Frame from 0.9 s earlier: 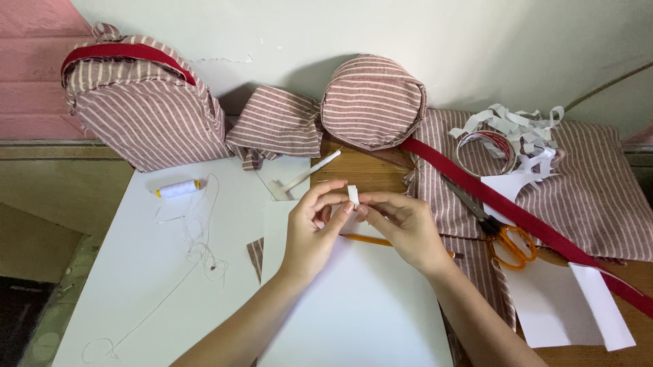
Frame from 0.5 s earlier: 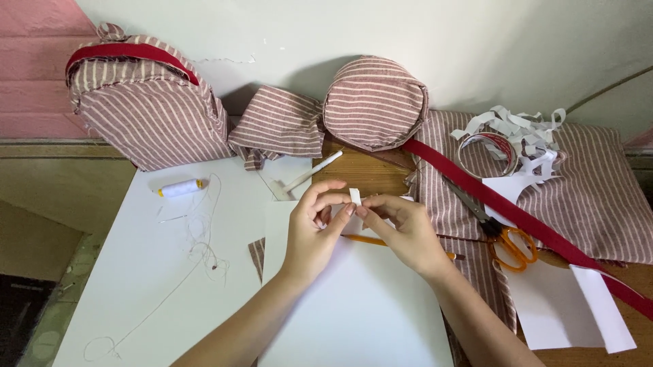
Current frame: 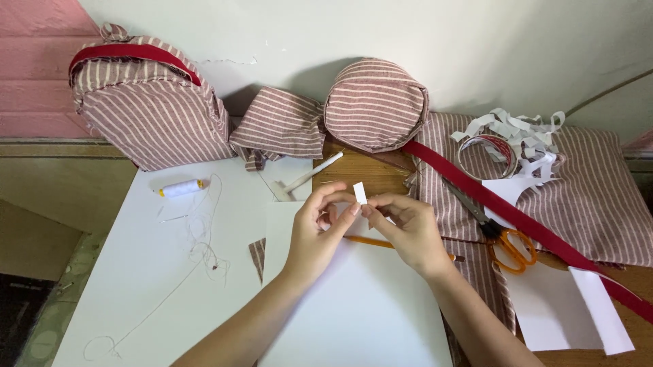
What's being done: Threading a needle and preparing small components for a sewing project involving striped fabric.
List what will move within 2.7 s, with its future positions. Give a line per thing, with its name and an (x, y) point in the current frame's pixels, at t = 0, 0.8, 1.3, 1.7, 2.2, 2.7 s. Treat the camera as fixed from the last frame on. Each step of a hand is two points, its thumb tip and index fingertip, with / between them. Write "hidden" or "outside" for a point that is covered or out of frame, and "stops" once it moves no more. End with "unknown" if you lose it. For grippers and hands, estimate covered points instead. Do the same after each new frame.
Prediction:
left hand: (358, 207)/(348, 187) (351, 203)/(354, 199) (356, 209)/(357, 198) stops

